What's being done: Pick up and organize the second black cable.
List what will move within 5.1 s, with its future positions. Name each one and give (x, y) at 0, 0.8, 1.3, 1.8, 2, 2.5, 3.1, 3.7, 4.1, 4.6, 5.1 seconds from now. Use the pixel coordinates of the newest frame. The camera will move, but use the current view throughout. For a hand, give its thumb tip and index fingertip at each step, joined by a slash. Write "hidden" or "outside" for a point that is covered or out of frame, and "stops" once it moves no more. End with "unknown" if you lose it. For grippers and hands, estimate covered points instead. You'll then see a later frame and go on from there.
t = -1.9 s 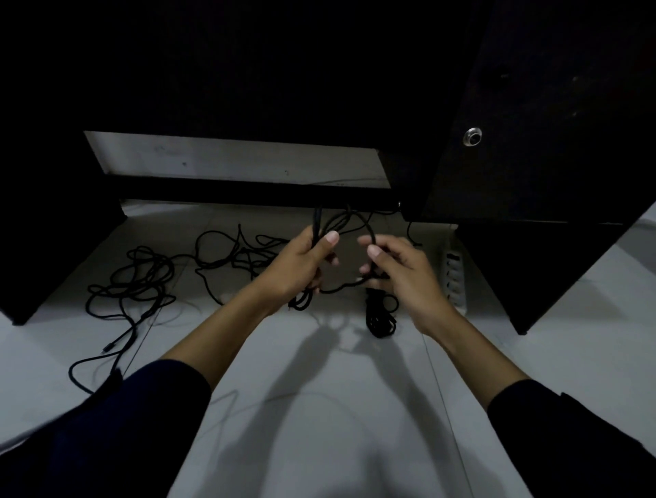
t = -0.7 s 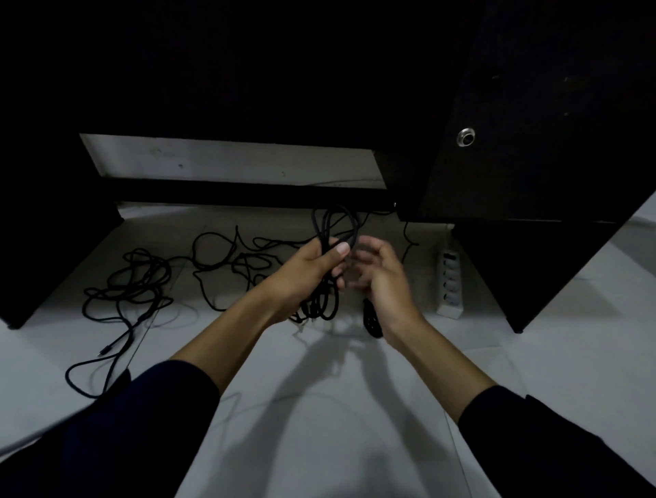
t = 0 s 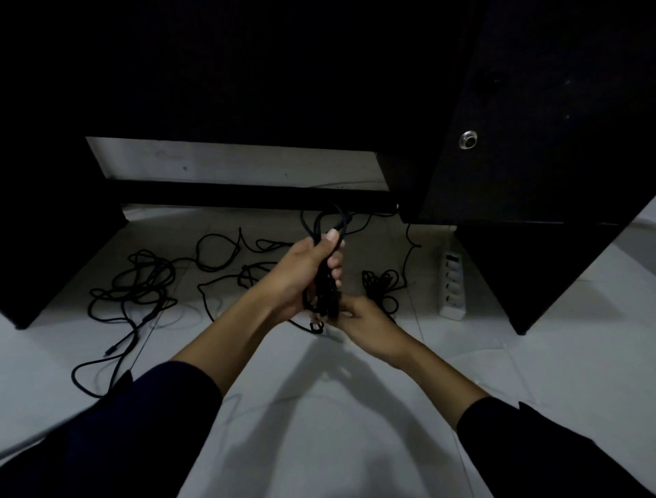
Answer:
long black cable: (326, 269) (317, 263) (304, 252) (312, 269) (315, 271) (321, 273) (311, 261) (326, 265) (334, 265) (311, 260) (299, 244)
left hand: (338, 230)/(344, 247) (323, 221)/(328, 229) (307, 213)/(312, 221) (351, 257)/(329, 259) (347, 253)/(334, 266) (347, 252)/(348, 265) (342, 259)/(326, 263) (344, 246)/(352, 265) (360, 258)/(365, 262) (330, 233)/(326, 246) (301, 212)/(301, 216)
right hand: (320, 312)/(312, 314) (332, 299)/(322, 295) (334, 308)/(336, 328) (347, 293)/(349, 299) (350, 281)/(338, 282) (336, 282)/(343, 263) (371, 274)/(374, 278) (370, 232)/(355, 234) (357, 232)/(348, 226) (345, 278)/(351, 286) (354, 322)/(362, 331)

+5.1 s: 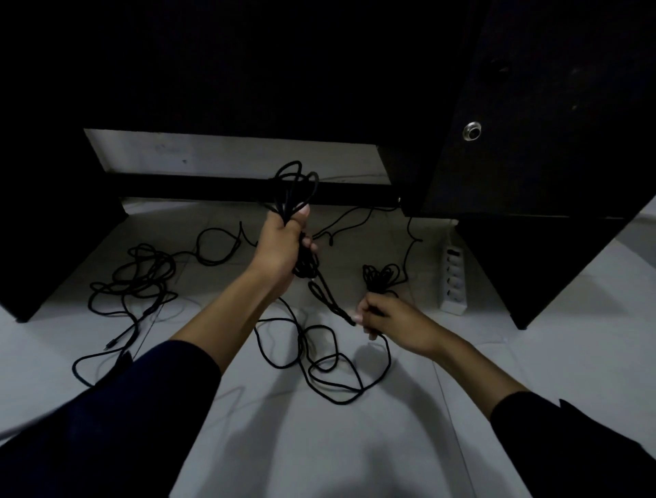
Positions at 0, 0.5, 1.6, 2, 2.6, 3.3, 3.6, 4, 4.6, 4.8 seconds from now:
long black cable: (300, 238) (292, 226) (318, 254) (330, 260) (332, 262) (337, 268) (344, 269) (360, 268) stops
left hand: (302, 206)/(302, 210) (298, 199)/(299, 199) (340, 242)/(346, 242) (358, 240)/(363, 260) (362, 244)/(367, 248) (365, 257)/(360, 279) (372, 264)/(366, 283) (380, 278)/(374, 282) (376, 262)/(371, 257) (379, 260)/(385, 270)
right hand: (355, 317)/(363, 325) (389, 304)/(375, 292) (363, 272)/(355, 272) (355, 256)/(369, 243) (375, 218)/(373, 236) (367, 226)/(356, 211) (346, 223)/(367, 212) (361, 228)/(371, 223) (381, 227)/(370, 235) (382, 232)/(375, 239)

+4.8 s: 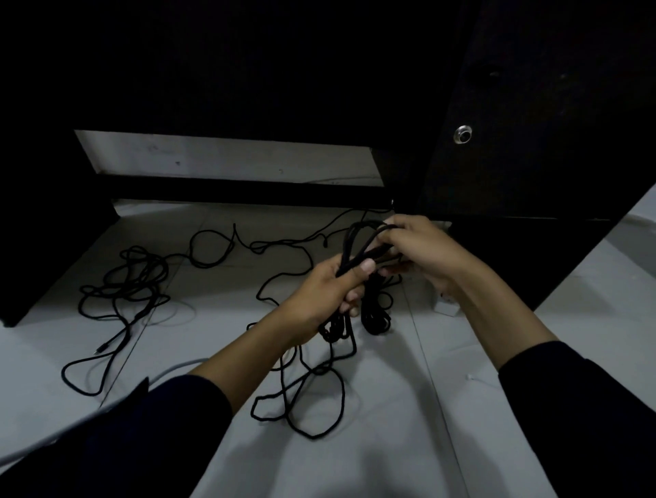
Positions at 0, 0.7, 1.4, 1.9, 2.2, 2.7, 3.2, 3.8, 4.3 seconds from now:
long black cable: (351, 269) (355, 275) (357, 268) (364, 267) (367, 270) (361, 262) (366, 270) (373, 278) (395, 278)
left hand: (371, 262)/(377, 272) (366, 239)/(368, 281) (361, 236)/(375, 271) (367, 231)/(373, 278) (395, 267)/(383, 282) (370, 262)/(371, 274) (356, 277)/(355, 267) (372, 343)/(376, 291) (324, 332)/(330, 343)
right hand: (375, 234)/(368, 240) (367, 237)/(364, 239) (384, 243)/(367, 223) (381, 223)/(373, 229) (377, 231)/(383, 234) (366, 223)/(362, 228) (334, 243)/(337, 262) (365, 234)/(362, 254) (385, 234)/(386, 257)

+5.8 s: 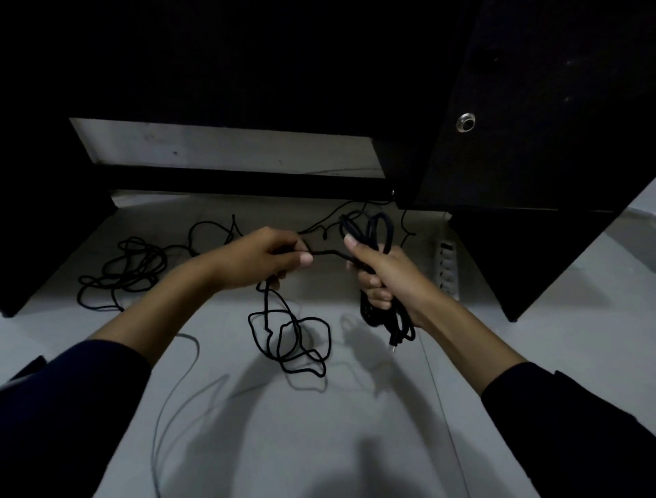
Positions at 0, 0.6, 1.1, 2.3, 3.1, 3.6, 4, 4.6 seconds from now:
long black cable: (379, 275) (357, 274) (358, 272) (392, 270) (373, 267) (365, 270) (368, 272) (355, 270)
left hand: (312, 253)/(306, 263) (318, 228)/(323, 225) (321, 211)/(334, 211) (344, 315)/(336, 323) (351, 276)/(356, 277) (348, 261)/(327, 241) (340, 265)/(324, 259) (313, 234)/(306, 217)
right hand: (344, 238)/(347, 269) (331, 243)/(310, 247) (328, 250)/(327, 266) (392, 205)/(384, 228) (346, 223)/(353, 251) (339, 232)/(332, 245) (342, 227)/(340, 254) (328, 252)/(324, 253)

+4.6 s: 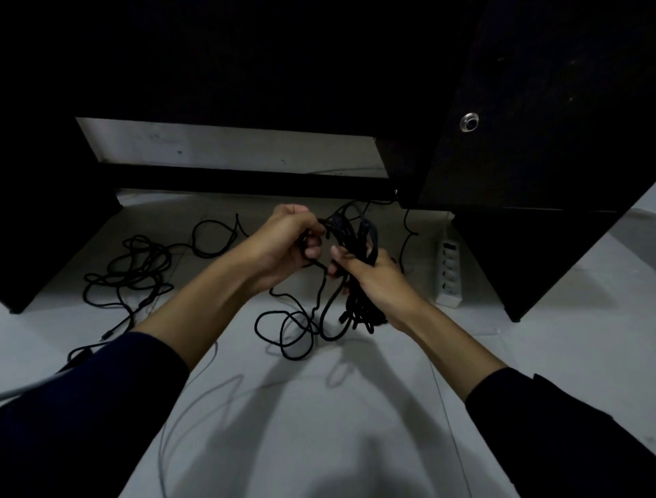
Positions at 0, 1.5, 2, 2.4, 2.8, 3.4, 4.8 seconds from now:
long black cable: (359, 269) (375, 266) (387, 262) (377, 269) (364, 272) (380, 269) (388, 245)
left hand: (317, 233)/(310, 216) (361, 279)/(364, 294) (317, 296)/(324, 307) (345, 280)/(339, 263) (351, 274)/(335, 243) (312, 268)/(301, 276) (301, 207)/(307, 221)
right hand: (332, 251)/(327, 252) (373, 219)/(365, 239) (364, 225)/(366, 242) (354, 243)/(346, 241) (341, 243)/(330, 242) (341, 239)/(345, 245) (372, 208)/(373, 220)

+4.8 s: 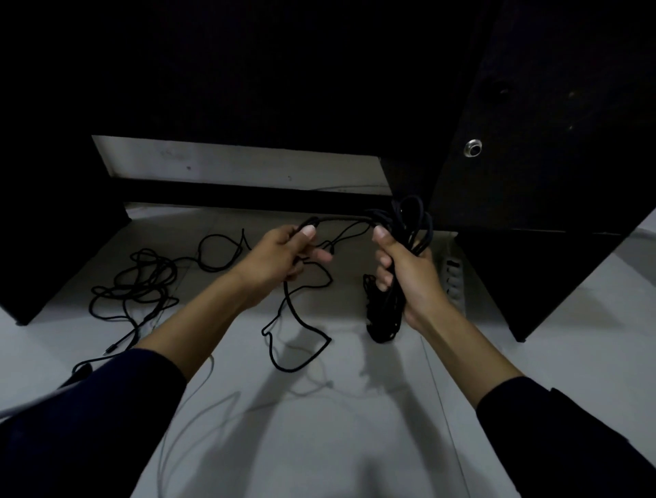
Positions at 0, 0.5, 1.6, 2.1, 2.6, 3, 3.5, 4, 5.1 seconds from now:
long black cable: (395, 265) (392, 267) (353, 257) (385, 252) (388, 257) (402, 260) (372, 266) (356, 267) (359, 253)
left hand: (309, 227)/(315, 240) (306, 204)/(316, 225) (341, 221)/(339, 236) (339, 253)/(335, 258) (348, 293)/(334, 308) (312, 312)/(316, 322) (345, 286)/(331, 250) (346, 278)/(337, 251) (325, 218)/(313, 202)
right hand: (379, 229)/(380, 240) (388, 234)/(384, 242) (341, 215)/(331, 240) (391, 203)/(363, 222) (394, 202)/(381, 222) (380, 206)/(380, 229) (342, 228)/(337, 241) (333, 236)/(321, 235) (315, 245)/(316, 236)

